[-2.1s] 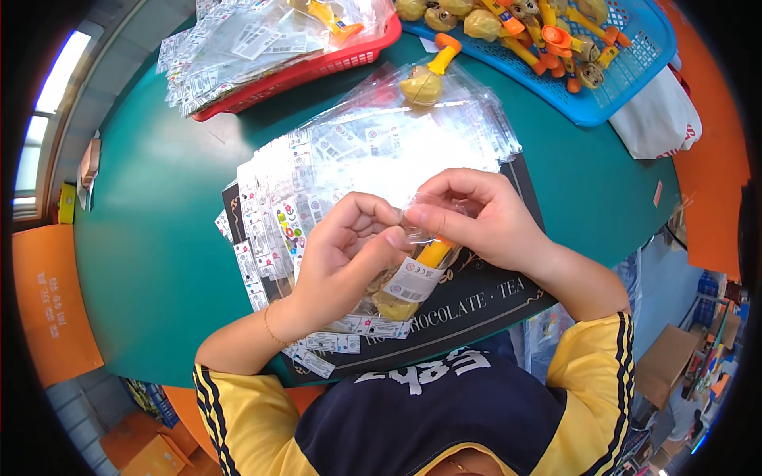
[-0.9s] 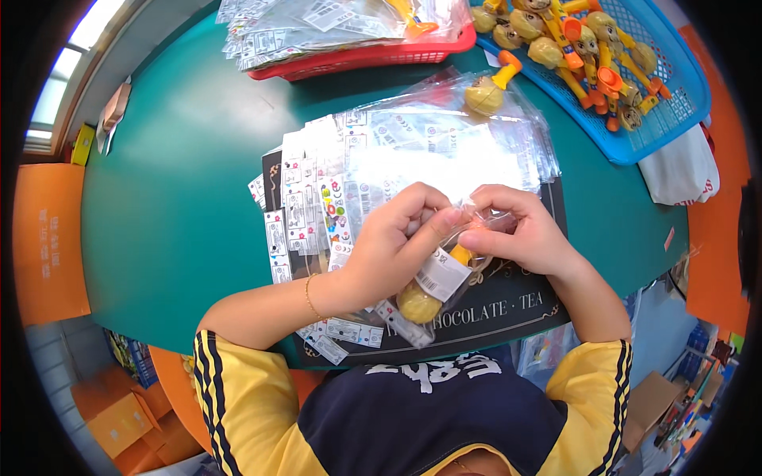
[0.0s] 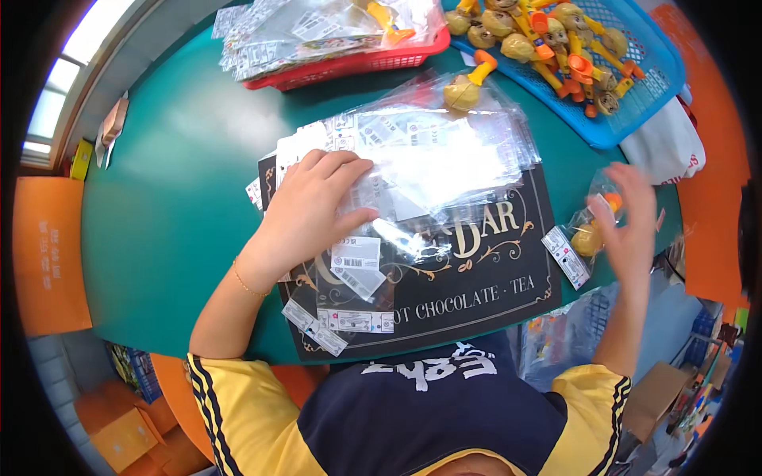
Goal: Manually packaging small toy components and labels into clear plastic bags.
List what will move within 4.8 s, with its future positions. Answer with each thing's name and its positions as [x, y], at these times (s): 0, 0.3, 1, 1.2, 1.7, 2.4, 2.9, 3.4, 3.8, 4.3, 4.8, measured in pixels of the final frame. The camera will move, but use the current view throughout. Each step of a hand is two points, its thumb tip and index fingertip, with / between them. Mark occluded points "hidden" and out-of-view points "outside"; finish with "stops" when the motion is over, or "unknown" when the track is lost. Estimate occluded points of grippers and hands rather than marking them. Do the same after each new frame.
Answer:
yellow toy sealed in a clear bag: [592, 228] [613, 215] hidden hidden hidden hidden hidden hidden hidden hidden hidden
yellow figure toy with orange base: [472, 82] [472, 82] [472, 82] [472, 82] [471, 99] [443, 142] [431, 146] [470, 173] [472, 225] [454, 214] [446, 231]
clear plastic bag with barcode label: [356, 271] [365, 269] [382, 279] [388, 280] [395, 277] [408, 287] [412, 291] [415, 277] [386, 284] [391, 272] [383, 276]
left hand: [369, 210]/[371, 164] [376, 212]/[378, 181] [396, 227]/[394, 195] [411, 231]/[411, 204] [421, 228]/[424, 192] [413, 216]/[413, 192] [416, 223]/[419, 210] [409, 204]/[417, 186] [423, 221]/[435, 210] [431, 208]/[429, 192] [436, 201]/[443, 205]
right hand: [596, 211]/[608, 179] [555, 246]/[558, 237] [588, 203]/[592, 182] [512, 107]/[501, 85] [495, 114]/[475, 101] [465, 147]/[451, 150] [453, 150]/[440, 149] [487, 186]/[478, 168] [491, 231]/[475, 210] [472, 226]/[467, 201] [480, 240]/[470, 185]

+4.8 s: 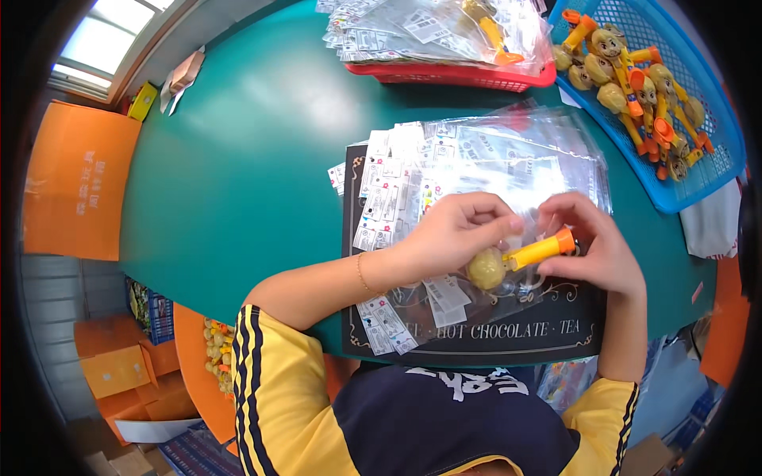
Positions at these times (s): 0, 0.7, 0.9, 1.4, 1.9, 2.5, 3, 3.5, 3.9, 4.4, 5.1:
yellow figure toy with orange base: [517, 258] [491, 258] [488, 254] [458, 273] [475, 266] [492, 256] [502, 253] [491, 271] [509, 281] [498, 288] [502, 290]
clear plastic bag with barcode label: [450, 288] [462, 283] [462, 283] [450, 282] [467, 275] [486, 268] [497, 267] [489, 284] [506, 294] [494, 302] [497, 304]
left hand: [516, 228]/[519, 233] [505, 209]/[509, 217] [499, 203]/[506, 211] [492, 190]/[499, 196] [474, 176]/[481, 176] [492, 195]/[493, 190] [494, 205]/[495, 203] [488, 194]/[487, 195] [498, 210]/[506, 202] [498, 220]/[507, 215] [502, 225]/[510, 216]
right hand: [546, 274]/[548, 220] [538, 251]/[529, 221] [535, 249]/[531, 223] [517, 263]/[513, 248] [522, 237]/[517, 203] [533, 223]/[534, 219] [537, 221]/[534, 205] [526, 239]/[534, 230] [537, 226]/[540, 200] [596, 187]/[603, 180] [528, 226]/[535, 215]

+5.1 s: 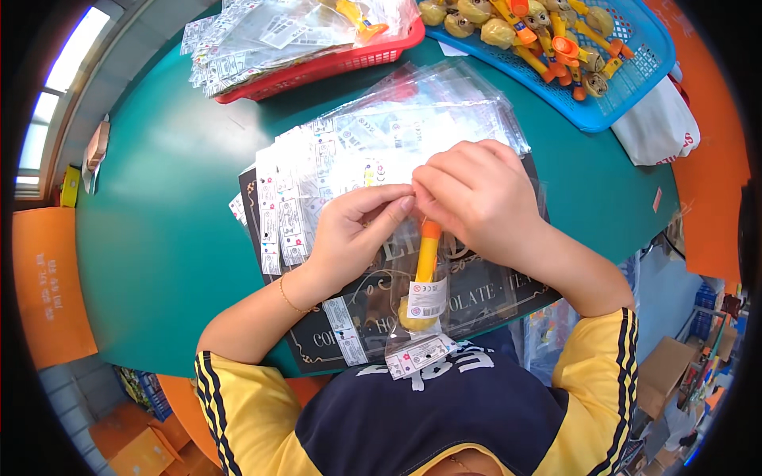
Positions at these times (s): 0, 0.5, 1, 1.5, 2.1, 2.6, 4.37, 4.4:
yellow figure toy with orange base: [425, 271] [418, 270] [425, 264] [418, 246] [404, 242] stops
clear plastic bag with barcode label: [424, 287] [417, 285] [420, 279] [420, 263] [407, 263] stops
left hand: [404, 205]/[412, 193] [399, 198]/[409, 183] [394, 194]/[405, 181] [377, 177]/[388, 167] [358, 168]/[369, 156] [359, 166]/[374, 159] [359, 165]/[375, 154] [353, 164]/[369, 152]
right hand: [431, 197]/[433, 184] [439, 194]/[437, 174] [485, 138]/[489, 126] [599, 329]/[598, 326] [531, 314]/[524, 302] [496, 304]/[497, 296] [576, 349]/[588, 336] [555, 341]/[565, 331]

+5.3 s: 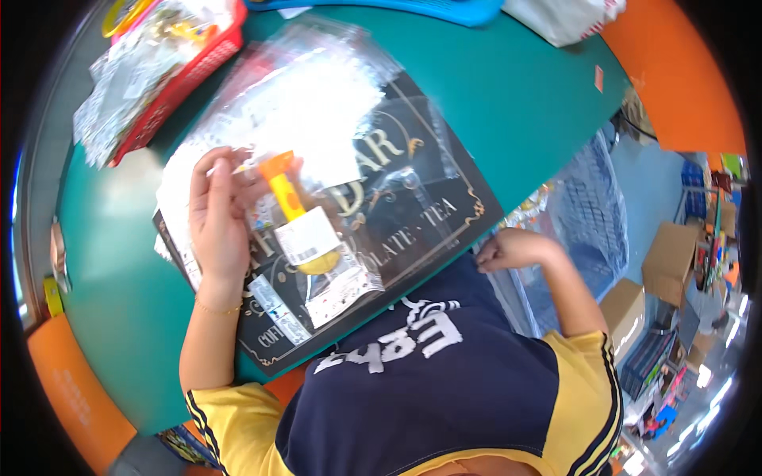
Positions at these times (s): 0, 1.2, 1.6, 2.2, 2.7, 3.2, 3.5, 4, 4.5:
yellow figure toy with orange base: [298, 215] [299, 218] [302, 222] [307, 226] [293, 212] [286, 217] [287, 220] [285, 221] [281, 223]
clear plastic bag with barcode label: [308, 236] [307, 236] [309, 241] [312, 244] [294, 239] [287, 239] [288, 238] [290, 238] [284, 241]
left hand: [220, 167]/[232, 149] [230, 162]/[247, 143] [233, 161]/[249, 142] [238, 162]/[254, 143] [268, 177]/[281, 144] [244, 163]/[276, 136] [234, 162]/[265, 132] [240, 165]/[258, 141] [223, 175]/[238, 148]
right hand: [488, 269]/[488, 261] [260, 110]/[263, 109] [293, 124]/[284, 151] [304, 173]/[282, 169] [313, 145]/[282, 147] [292, 154]/[275, 157] [278, 164]/[275, 158] [278, 164]/[280, 147] [285, 151]/[288, 123]

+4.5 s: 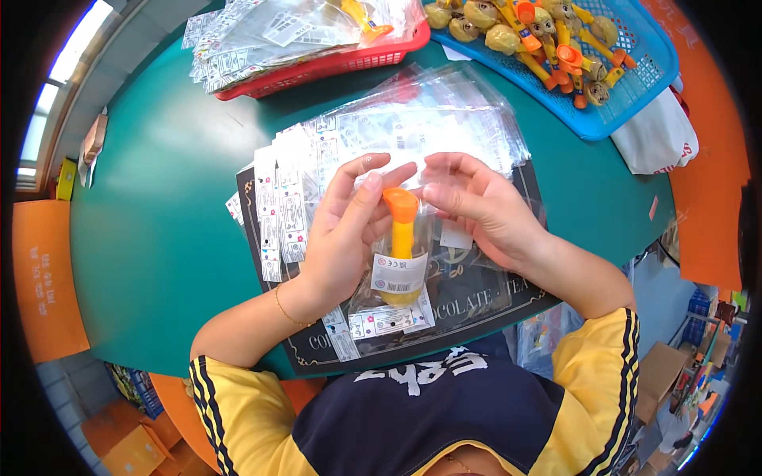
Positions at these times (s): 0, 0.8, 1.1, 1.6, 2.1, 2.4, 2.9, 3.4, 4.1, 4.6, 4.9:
yellow figure toy with orange base: [401, 245] [406, 238] [411, 238] [409, 234] [410, 231] [417, 230] [413, 227] [413, 229] [401, 206] [414, 226] [416, 216]
clear plastic bag with barcode label: [398, 262] [403, 255] [408, 254] [404, 248] [406, 244] [413, 244] [408, 242] [408, 243] [397, 221] [407, 242] [409, 231]
left hand: [371, 178]/[385, 158] [375, 179]/[375, 177] [373, 183]/[369, 184] [372, 182]/[380, 172] [372, 186]/[380, 174] [361, 193]/[371, 188] [366, 193]/[359, 201] [363, 186]/[360, 195] [348, 172]/[344, 178] [362, 184]/[359, 181] [364, 177]/[363, 157]
right hand: [435, 186]/[435, 159] [436, 181]/[439, 179] [439, 180]/[445, 181] [441, 180]/[437, 175] [441, 183]/[432, 174] [451, 190]/[436, 179] [464, 202]/[458, 209] [468, 198]/[462, 207] [480, 173]/[465, 160] [444, 218]/[445, 206] [449, 203]/[448, 195]

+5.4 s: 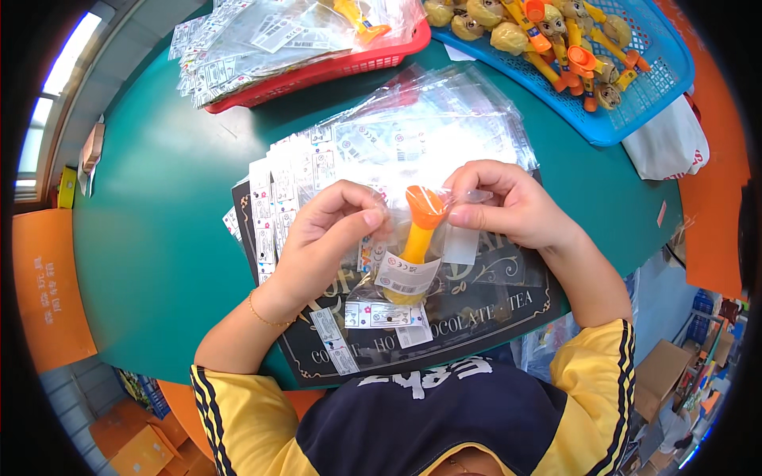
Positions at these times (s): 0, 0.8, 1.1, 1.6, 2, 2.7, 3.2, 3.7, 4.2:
yellow figure toy with orange base: [414, 245] [440, 258] [448, 267] [611, 258] [619, 255] [647, 239] [651, 229] stops
clear plastic bag with barcode label: [404, 259] [426, 276] [437, 284] [604, 268] [617, 261] [645, 245] [649, 234] stops
clear plastic bag with barcode label: hidden hidden hidden [397, 338] [402, 317] [385, 291] [387, 304] stops
yellow figure toy with orange base: hidden hidden hidden hidden hidden [595, 67] [576, 64] [506, 157] [472, 178]
left hand: [370, 213]/[375, 214] [406, 234]/[411, 225] [413, 237]/[413, 214] [434, 313]/[457, 278] [425, 282]/[441, 235] [393, 228]/[406, 183] [413, 240]/[426, 217] [413, 239]/[421, 210] [413, 239]/[414, 227]
right hand: [456, 223]/[458, 209] [436, 224]/[436, 181] [434, 233]/[431, 193] [600, 208]/[598, 206] [620, 212]/[615, 203] [598, 194]/[603, 191] [574, 64]/[588, 42] [550, 117]/[528, 93] [490, 159]/[487, 116]

